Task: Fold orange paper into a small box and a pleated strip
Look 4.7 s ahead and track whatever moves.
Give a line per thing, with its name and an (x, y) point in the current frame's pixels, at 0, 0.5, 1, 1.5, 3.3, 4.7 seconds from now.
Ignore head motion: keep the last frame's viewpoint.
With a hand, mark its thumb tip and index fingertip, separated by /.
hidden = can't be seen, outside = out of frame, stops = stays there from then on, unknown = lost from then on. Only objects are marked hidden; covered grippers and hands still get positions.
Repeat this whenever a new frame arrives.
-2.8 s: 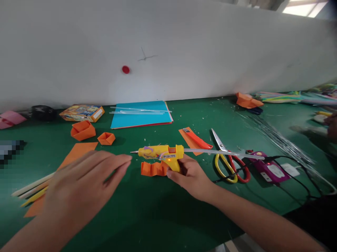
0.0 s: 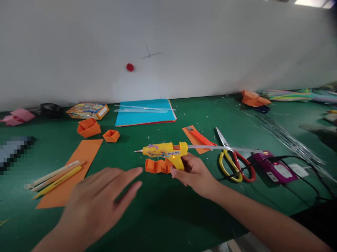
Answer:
left hand: (146, 178)/(149, 168) (160, 156)/(162, 157) (164, 159)/(166, 154) (171, 155)/(168, 155) (129, 184)/(132, 175) (145, 158)/(143, 161)

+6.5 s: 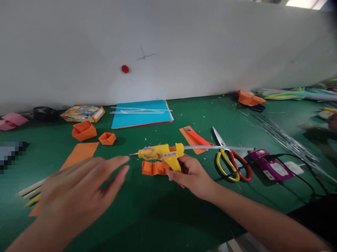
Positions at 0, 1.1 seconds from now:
left hand: (122, 166)/(125, 160) (156, 155)/(155, 153)

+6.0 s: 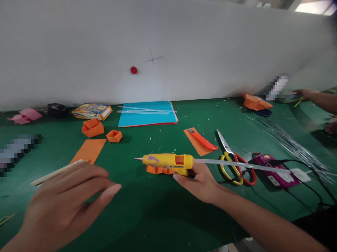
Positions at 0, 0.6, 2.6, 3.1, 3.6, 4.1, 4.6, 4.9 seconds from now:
yellow hot glue gun: (170, 162) (170, 164) (174, 169) (171, 167) (171, 168) (170, 171) (170, 178) (170, 187)
left hand: (114, 182)/(112, 187) (143, 162)/(147, 161) (125, 172)/(133, 159) (129, 168)/(141, 156) (132, 159)/(135, 159) (143, 162)/(151, 162) (148, 161)/(147, 166) (150, 163)/(150, 168)
right hand: (174, 176)/(173, 171) (175, 177)/(173, 170) (179, 176)/(175, 171) (179, 175)/(175, 171) (179, 176)/(175, 172) (179, 176)/(173, 169) (181, 182)/(172, 170) (185, 178)/(171, 174)

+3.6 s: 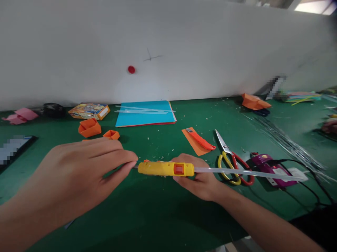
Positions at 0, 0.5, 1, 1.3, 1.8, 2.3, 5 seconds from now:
yellow hot glue gun: (167, 169) (167, 172) (166, 179) (166, 188) (163, 197) (165, 199) (218, 144)
left hand: (127, 160)/(130, 160) (138, 163)/(147, 163) (143, 162)/(143, 167) (145, 164)/(146, 169) (146, 165)/(146, 170) (153, 180)/(159, 183) unknown
right hand: (175, 176)/(172, 173) (175, 177)/(169, 170) (177, 183)/(169, 171) (182, 178)/(168, 175) (181, 181)/(164, 181) (181, 180)/(165, 182) (218, 174)/(209, 168)

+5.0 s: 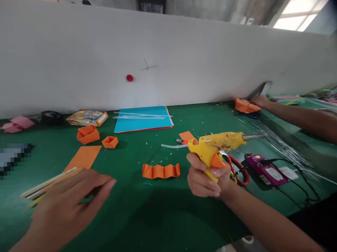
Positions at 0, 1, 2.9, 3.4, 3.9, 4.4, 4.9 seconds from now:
yellow hot glue gun: (212, 146) (223, 162) (183, 183) (183, 186) stops
right hand: (214, 174)/(206, 169) (215, 188)/(204, 183) (183, 162)/(184, 168) (184, 159)/(184, 166) (184, 162)/(181, 170) (184, 161)/(182, 170) (185, 160)/(182, 167)

